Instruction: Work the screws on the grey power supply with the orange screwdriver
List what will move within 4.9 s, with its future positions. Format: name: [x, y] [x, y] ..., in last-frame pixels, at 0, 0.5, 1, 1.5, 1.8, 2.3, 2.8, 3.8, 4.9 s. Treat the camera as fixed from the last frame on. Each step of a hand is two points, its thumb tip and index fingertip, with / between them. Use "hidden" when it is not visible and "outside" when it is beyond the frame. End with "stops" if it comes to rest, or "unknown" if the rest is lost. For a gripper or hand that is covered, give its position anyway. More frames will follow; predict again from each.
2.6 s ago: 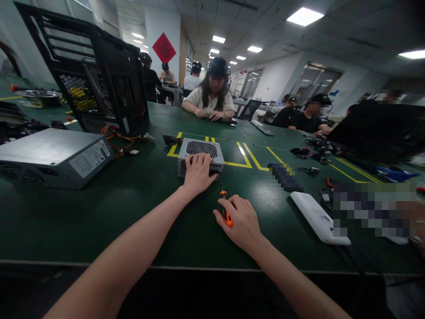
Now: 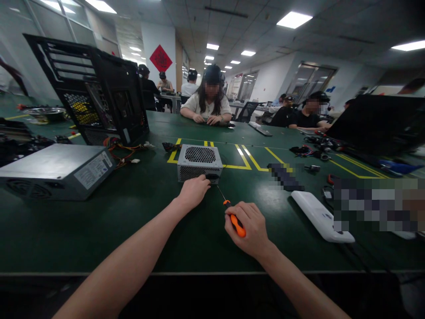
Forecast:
orange and black screwdriver: [228, 206] [228, 207] [228, 208] [228, 207] [228, 206] [223, 205] [216, 201] [216, 205] [215, 199]
left hand: [210, 187]/[210, 186] [211, 185]/[212, 187] [217, 180]/[218, 181] [216, 180]/[217, 181] [216, 179]/[216, 181] [213, 184]/[217, 185] [208, 182]/[213, 183] [204, 178]/[210, 182] [206, 183]/[211, 182]
right hand: [228, 217]/[227, 216] [228, 219]/[227, 218] [228, 222]/[226, 219] [228, 220]/[226, 217] [227, 220]/[224, 216] [224, 218]/[221, 214] [217, 213]/[215, 209] [216, 218]/[213, 210] [215, 211]/[212, 204]

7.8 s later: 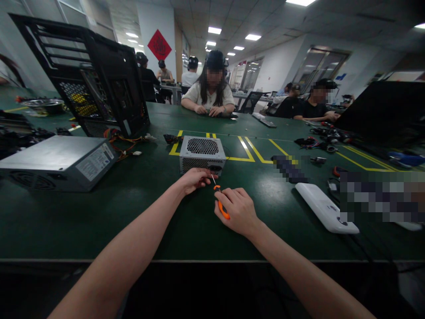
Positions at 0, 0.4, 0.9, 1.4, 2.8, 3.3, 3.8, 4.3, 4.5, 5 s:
left hand: [211, 177]/[216, 174] [211, 177]/[216, 174] [211, 177]/[215, 174] [211, 177]/[216, 175] [207, 170]/[209, 154] stops

